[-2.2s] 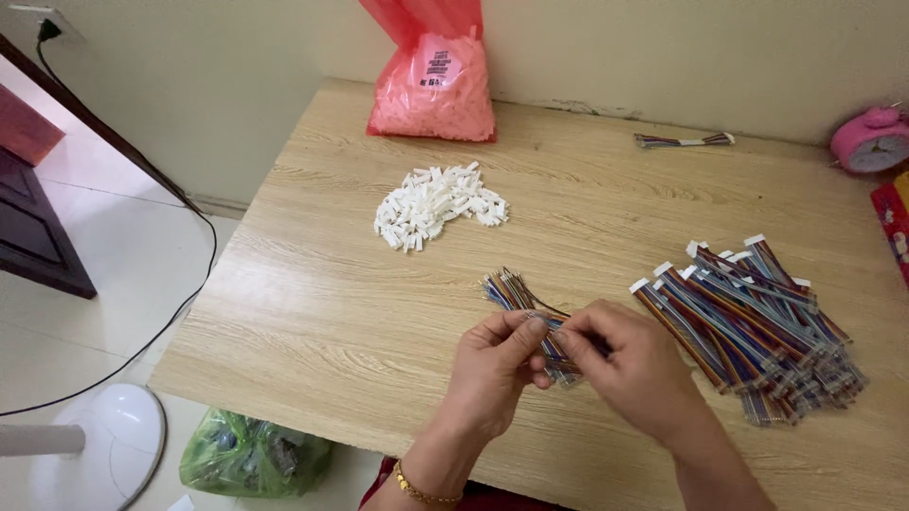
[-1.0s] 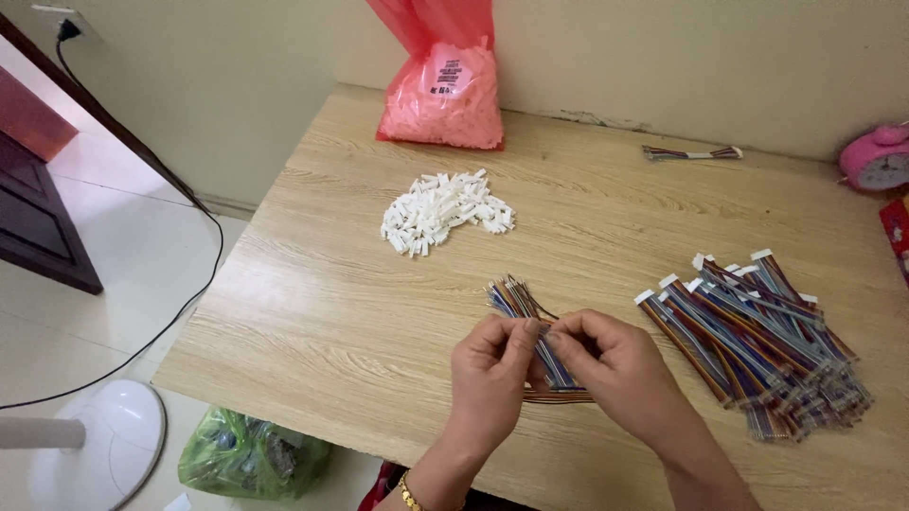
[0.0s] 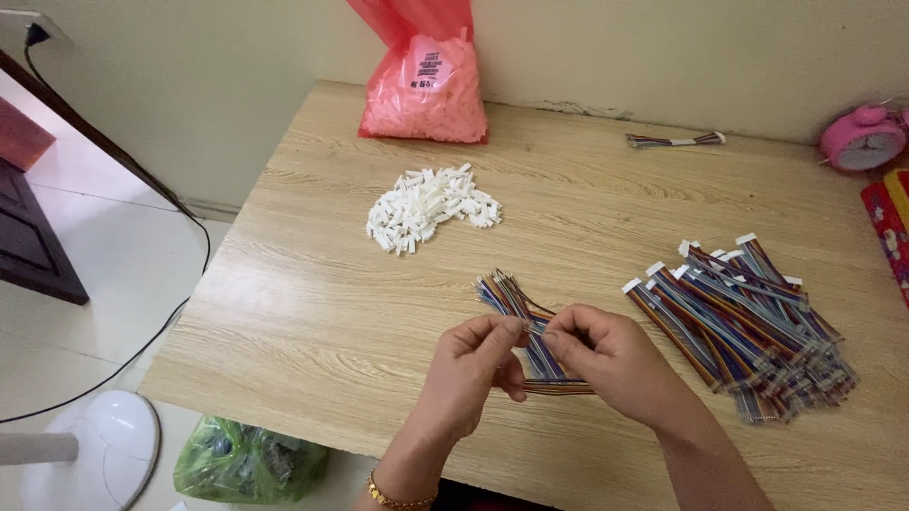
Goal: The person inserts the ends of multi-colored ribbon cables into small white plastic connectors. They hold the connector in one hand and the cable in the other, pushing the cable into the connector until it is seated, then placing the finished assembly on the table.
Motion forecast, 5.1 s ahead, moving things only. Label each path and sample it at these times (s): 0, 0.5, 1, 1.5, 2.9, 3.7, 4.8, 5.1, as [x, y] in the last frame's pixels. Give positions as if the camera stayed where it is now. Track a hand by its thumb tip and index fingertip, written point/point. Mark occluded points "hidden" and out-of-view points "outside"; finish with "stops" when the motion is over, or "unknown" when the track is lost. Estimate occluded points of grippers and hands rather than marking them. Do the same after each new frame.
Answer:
multi-colored ribbon cable: [568, 385] [561, 375] [569, 384] [565, 376] [523, 364] [518, 359] [522, 363] [524, 364]
left hand: [515, 323]/[529, 335] [527, 323]/[529, 332] [513, 332]/[528, 314] [488, 327]/[492, 301] [487, 347]/[498, 352] [488, 342]/[499, 354] [497, 348]/[508, 349] [498, 350]/[505, 356]
right hand: [549, 337]/[549, 349] [546, 335]/[545, 347] [553, 330]/[553, 343] [552, 326]/[548, 334] [526, 356]/[530, 364] [520, 356]/[530, 360] [522, 363]/[531, 367] [528, 355]/[533, 365]

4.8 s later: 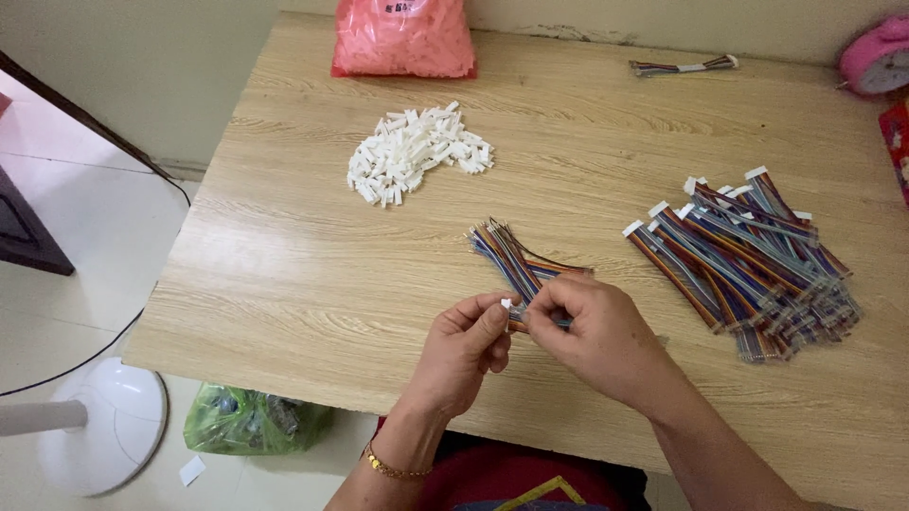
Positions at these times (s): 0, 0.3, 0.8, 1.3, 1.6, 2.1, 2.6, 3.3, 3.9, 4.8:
multi-colored ribbon cable: [528, 321] [531, 322] [534, 323] [539, 322] [538, 322] [550, 324] [584, 310] [651, 283] stops
small white plastic connector: [506, 308] [508, 310] [512, 311] [519, 311] [518, 312] [530, 311] [558, 301] [616, 226] stops
multi-colored ribbon cable: hidden hidden hidden hidden hidden hidden hidden [530, 271] [492, 263] [477, 262]
left hand: [501, 307]/[512, 307] [502, 309]/[510, 315] [508, 311]/[520, 309] [514, 314]/[523, 316] [513, 315]/[521, 320] [521, 314]/[530, 319] [518, 314]/[524, 309] [482, 325]/[489, 311] [529, 300]/[538, 295] [523, 301]/[533, 299]
right hand: [528, 321]/[538, 324] [534, 312]/[540, 323] [539, 316]/[547, 319] [537, 319]/[543, 318] [534, 319]/[542, 320] [543, 318]/[543, 329] [568, 305]/[571, 316] [553, 334]/[581, 333] [560, 314]/[557, 325] [551, 304]/[536, 311]

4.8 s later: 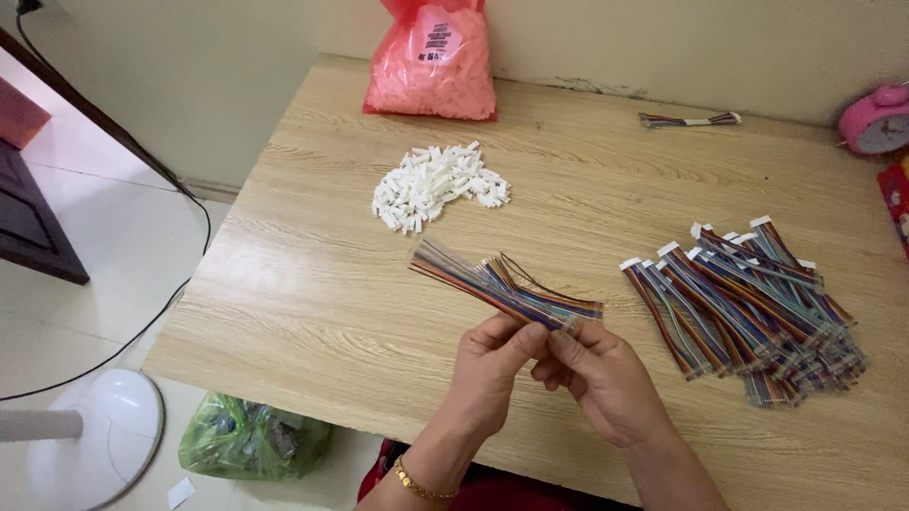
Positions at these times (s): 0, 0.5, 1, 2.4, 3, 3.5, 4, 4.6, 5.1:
multi-colored ribbon cable: [493, 291] [495, 295] [507, 308] [551, 314] [561, 333] [563, 326] [568, 323] [560, 326] [553, 329]
left hand: [537, 330]/[546, 329] [534, 321]/[550, 332] [511, 310]/[530, 319] [513, 318]/[523, 309] [506, 323]/[523, 333] [517, 320]/[528, 318] [498, 317]/[520, 315] [515, 328]/[526, 323] [510, 330]/[518, 325]
right hand: [562, 335]/[547, 341] [564, 332]/[552, 335] [575, 340]/[566, 342] [528, 335]/[529, 340] [543, 345]/[549, 357] [542, 340]/[535, 340] [547, 331]/[542, 343] [542, 332]/[541, 346] [536, 334]/[533, 346]

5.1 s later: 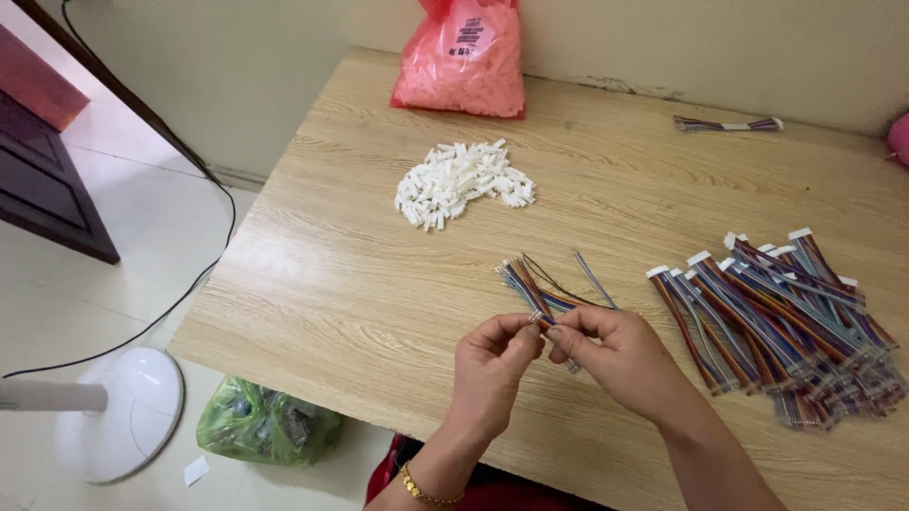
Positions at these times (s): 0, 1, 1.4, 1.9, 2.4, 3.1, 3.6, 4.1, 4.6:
multi-colored ribbon cable: [575, 331] [581, 334] [584, 333] [576, 327] [579, 331] [613, 304] [611, 309] [575, 322] [573, 325]
small white plastic connector: hidden hidden hidden hidden hidden hidden [437, 222] [507, 313] [509, 321]
left hand: [531, 330]/[539, 325] [531, 320]/[549, 320] [537, 319]/[554, 321] [522, 319]/[537, 305] [519, 333]/[532, 303] [441, 233]/[439, 237] [443, 229]/[434, 228] [515, 322]/[512, 296] [524, 333]/[515, 304]
right hand: [557, 335]/[554, 347] [553, 337]/[551, 353] [559, 335]/[555, 350] [562, 333]/[554, 339] [562, 339]/[559, 349] [592, 305]/[587, 311] [595, 313]/[590, 322] [558, 328]/[556, 343] [559, 333]/[558, 344]

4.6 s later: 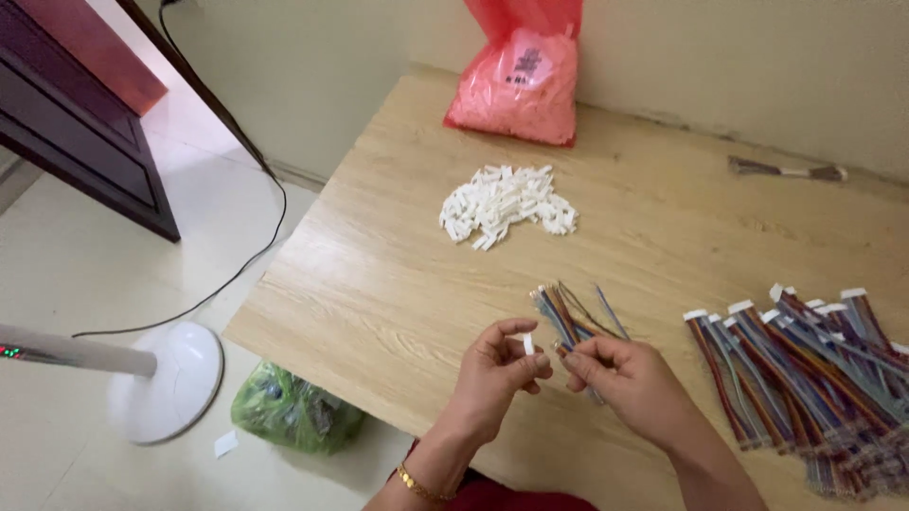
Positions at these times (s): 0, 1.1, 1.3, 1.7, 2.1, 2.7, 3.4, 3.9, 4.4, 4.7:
multi-colored ribbon cable: [591, 356] [583, 370] [586, 375] [591, 380] [592, 378] [594, 381] [596, 382] [599, 383] stops
small white plastic connector: [528, 343] [539, 349] [543, 356] [544, 356] [547, 357] [548, 359] stops
left hand: [541, 357]/[536, 328] [529, 349]/[547, 330] [534, 353]/[553, 336] [534, 350]/[554, 335] [537, 354]/[556, 337] [539, 357]/[557, 341] [541, 359]/[556, 344] [545, 363]/[558, 344] stops
right hand: [576, 362]/[574, 373] [563, 375]/[577, 393] [568, 377]/[575, 393] [569, 381]/[577, 398] [571, 380]/[576, 396] [570, 384]/[591, 398] [569, 382]/[586, 390] [576, 386]/[583, 399] [578, 380]/[585, 388] [581, 389]/[586, 395]

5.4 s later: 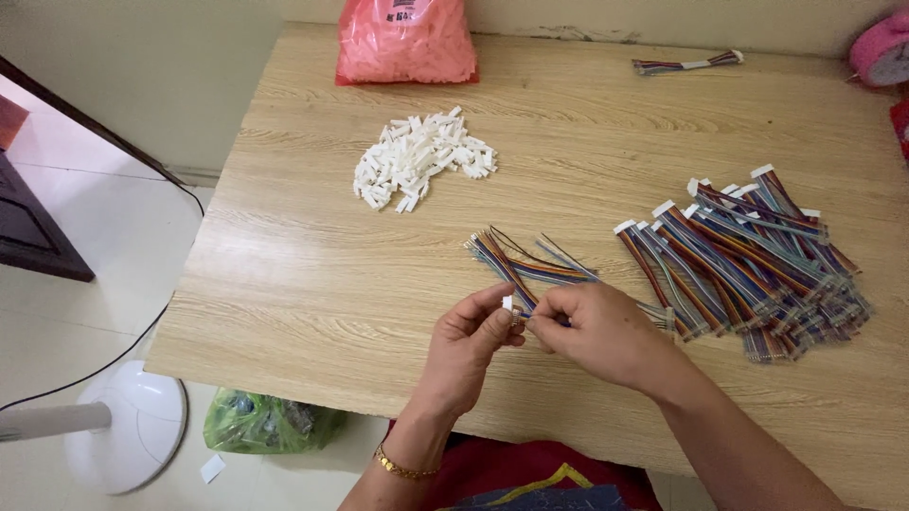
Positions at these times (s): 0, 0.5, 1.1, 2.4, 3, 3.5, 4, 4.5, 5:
left hand: [506, 313]/[513, 290] [512, 318]/[518, 292] [506, 315]/[514, 291] [511, 315]/[518, 295] [507, 309]/[514, 292] [511, 310]/[516, 291] [512, 310]/[523, 304] stops

